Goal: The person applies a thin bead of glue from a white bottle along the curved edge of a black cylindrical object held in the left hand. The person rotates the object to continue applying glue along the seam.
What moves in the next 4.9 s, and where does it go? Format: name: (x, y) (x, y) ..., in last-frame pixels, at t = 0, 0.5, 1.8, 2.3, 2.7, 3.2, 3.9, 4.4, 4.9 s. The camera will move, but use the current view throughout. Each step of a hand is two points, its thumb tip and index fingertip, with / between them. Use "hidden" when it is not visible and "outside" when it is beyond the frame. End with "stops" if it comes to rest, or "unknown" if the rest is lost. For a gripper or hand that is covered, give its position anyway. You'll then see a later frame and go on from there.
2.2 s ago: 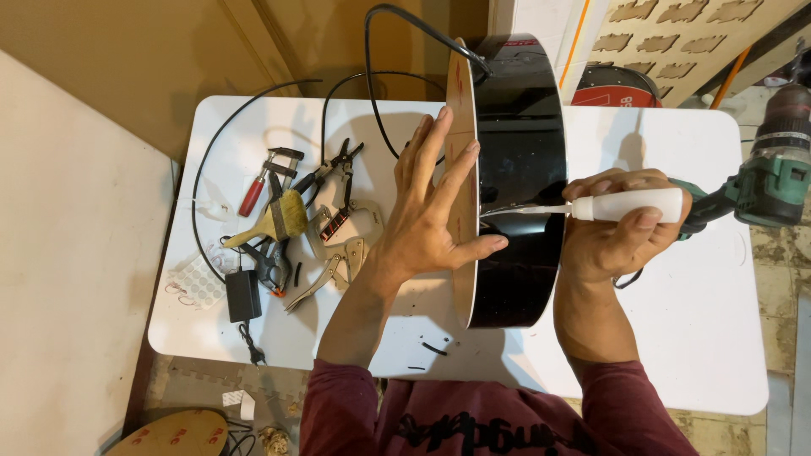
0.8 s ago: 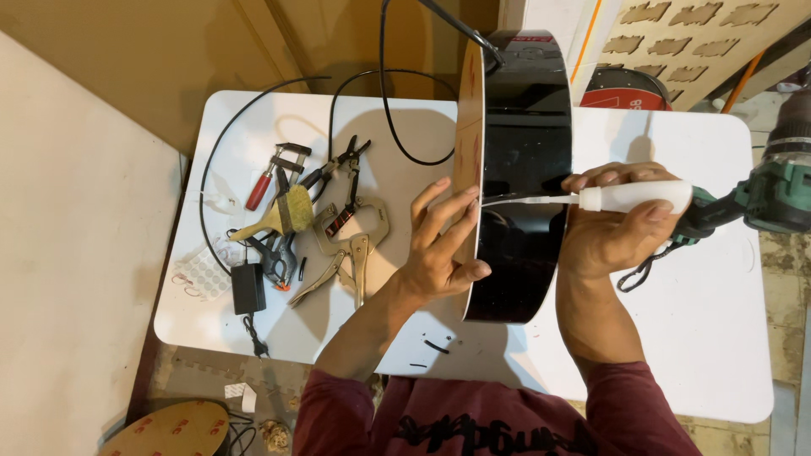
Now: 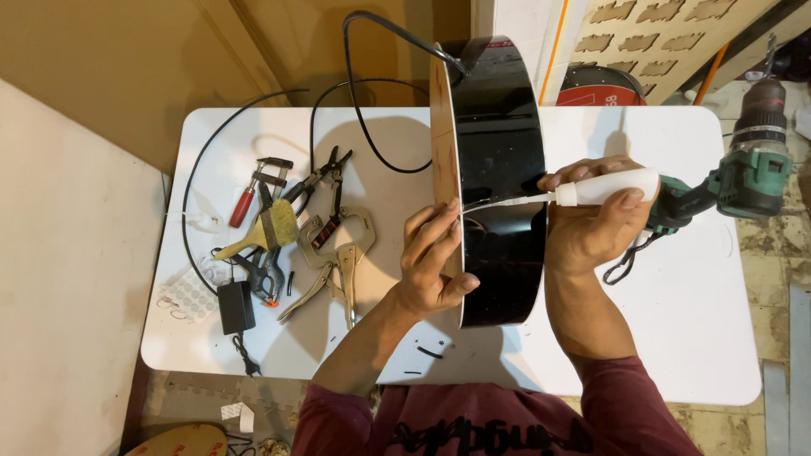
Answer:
left hand: (478, 288)/(466, 227) (481, 294)/(468, 236) (469, 264)/(461, 226) (470, 263)/(460, 227) (468, 260)/(458, 230) (467, 257)/(457, 228) (466, 254)/(457, 225) (467, 266)/(457, 212) (477, 278)/(453, 208)
right hand: (644, 193)/(607, 171) (645, 188)/(613, 169) (631, 199)/(620, 182) (635, 197)/(620, 177) (634, 199)/(613, 181) (629, 202)/(616, 183) (627, 204)/(611, 185) (632, 204)/(610, 186) (626, 202)/(607, 185)

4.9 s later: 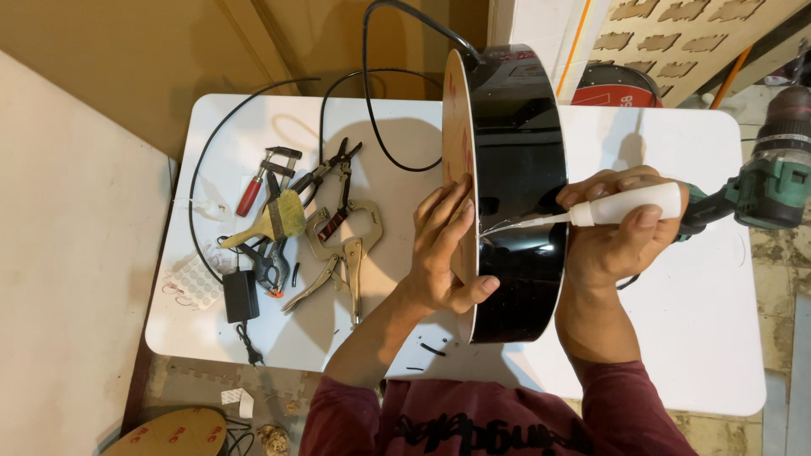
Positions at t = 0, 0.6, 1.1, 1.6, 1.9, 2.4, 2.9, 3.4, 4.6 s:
black cylindrical light box with cord: (508, 193) (508, 192) (507, 191) (509, 198) (514, 222) stops
white glue bottle: (623, 206) (623, 213) (632, 217) (637, 204) (646, 206) (644, 211) (642, 215) (640, 217) (647, 218)
left hand: (493, 279)/(473, 206) (493, 279)/(471, 203) (491, 286)/(473, 210) (501, 288)/(470, 206) (493, 276)/(476, 202) (494, 277)/(477, 207) (492, 279)/(476, 208) (492, 279)/(477, 209) (489, 279)/(482, 242)
right hand: (656, 208)/(634, 190) (654, 215)/(627, 195) (663, 225)/(631, 199) (670, 210)/(637, 185) (684, 209)/(644, 185) (675, 214)/(642, 188) (671, 221)/(643, 194) (672, 222)/(644, 194) (681, 224)/(646, 199)

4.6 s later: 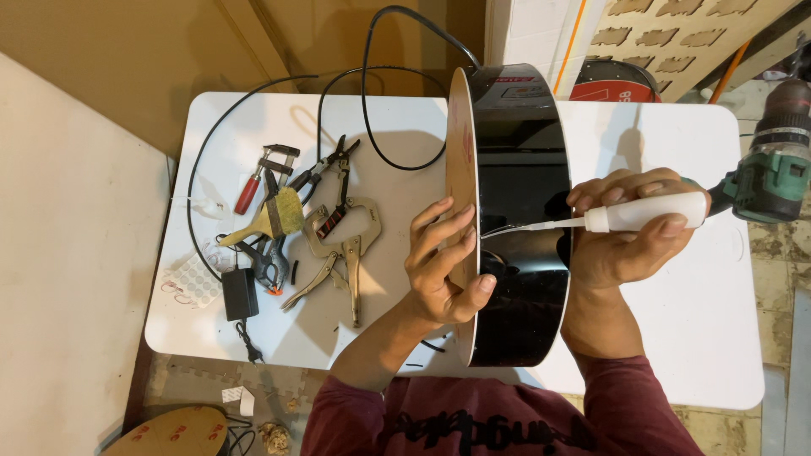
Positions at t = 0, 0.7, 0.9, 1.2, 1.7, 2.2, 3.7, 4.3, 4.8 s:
white glue bottle: (642, 214) (633, 209) (637, 213) (635, 219) (633, 218) (632, 220) (643, 232) (645, 215) (647, 200)
left hand: (486, 276)/(478, 239) (487, 276)/(478, 247) (486, 275)/(478, 246) (487, 276)/(478, 249) (486, 275)/(480, 248) (485, 279)/(480, 246) (482, 282)/(478, 243) (493, 283)/(480, 230) (490, 267)/(480, 211)
right hand: (676, 219)/(642, 194) (667, 210)/(635, 190) (671, 215)/(636, 193) (667, 223)/(637, 199) (666, 223)/(636, 199) (664, 224)/(635, 200) (678, 242)/(647, 215) (679, 219)/(645, 196) (685, 201)/(648, 177)

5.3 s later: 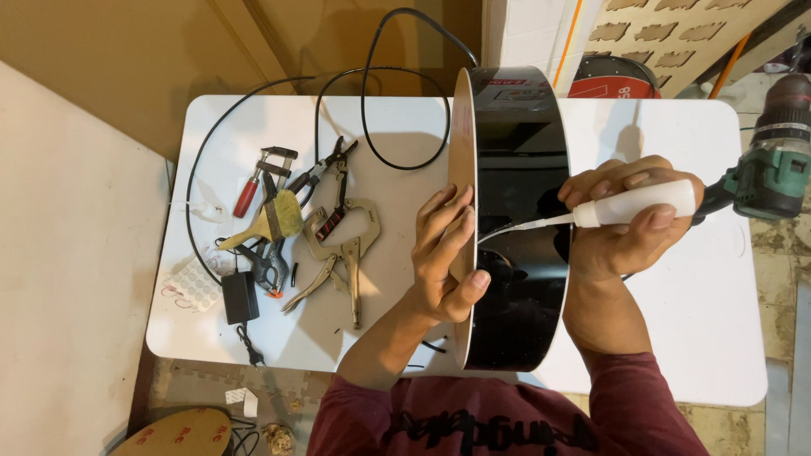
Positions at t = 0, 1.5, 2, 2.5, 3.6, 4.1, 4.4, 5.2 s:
white glue bottle: (632, 206) (650, 205) (649, 202) (643, 217) (647, 218) (658, 240) (642, 228) (643, 222)
left hand: (480, 271)/(475, 215) (486, 285)/(478, 251) (483, 295)/(468, 254) (478, 295)/(472, 249) (483, 306)/(468, 249) (482, 290)/(469, 245) (481, 282)/(471, 247) (485, 281)/(470, 248)
right hand: (666, 210)/(638, 184) (688, 209)/(647, 186) (686, 208)/(646, 181) (682, 226)/(649, 199) (685, 232)/(646, 198) (700, 254)/(665, 224) (676, 240)/(651, 209) (678, 234)/(651, 204)

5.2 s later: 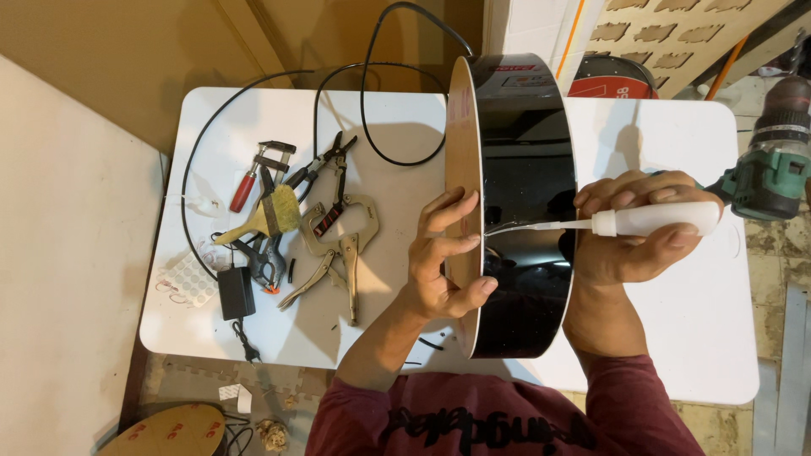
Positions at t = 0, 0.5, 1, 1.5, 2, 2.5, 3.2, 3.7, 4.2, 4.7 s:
right hand: (689, 232)/(660, 203) (680, 240)/(660, 212) (682, 240)/(659, 211) (681, 241)/(661, 214) (679, 241)/(660, 213) (682, 234)/(660, 207) (680, 236)/(657, 209) (680, 248)/(657, 215) stops

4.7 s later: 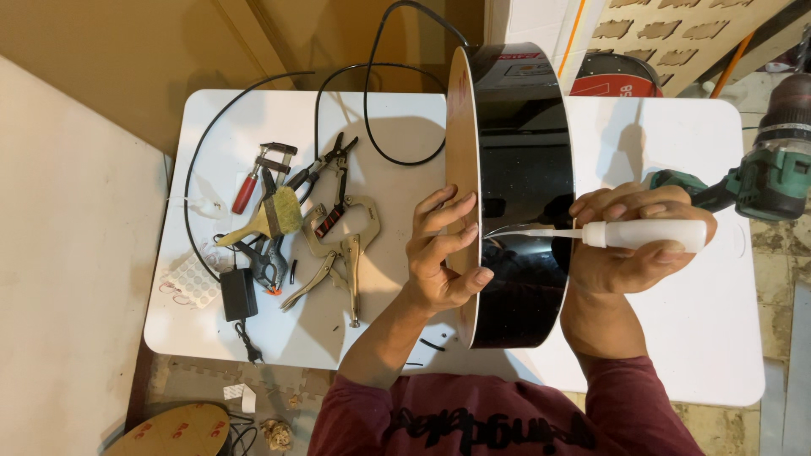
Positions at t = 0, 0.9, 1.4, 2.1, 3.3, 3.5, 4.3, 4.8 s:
left hand: (488, 273)/(476, 236) (488, 279)/(478, 232) (487, 267)/(479, 223) (486, 269)/(479, 221) (486, 268)/(479, 221) (486, 268)/(480, 221) (486, 265)/(479, 214) (486, 265)/(478, 215)
right hand: (676, 248)/(654, 216) (682, 247)/(654, 218) (683, 234)/(654, 205) (675, 231)/(653, 204) (675, 243)/(651, 210) (678, 244)/(652, 210) (676, 239)/(657, 210) (672, 240)/(651, 211)

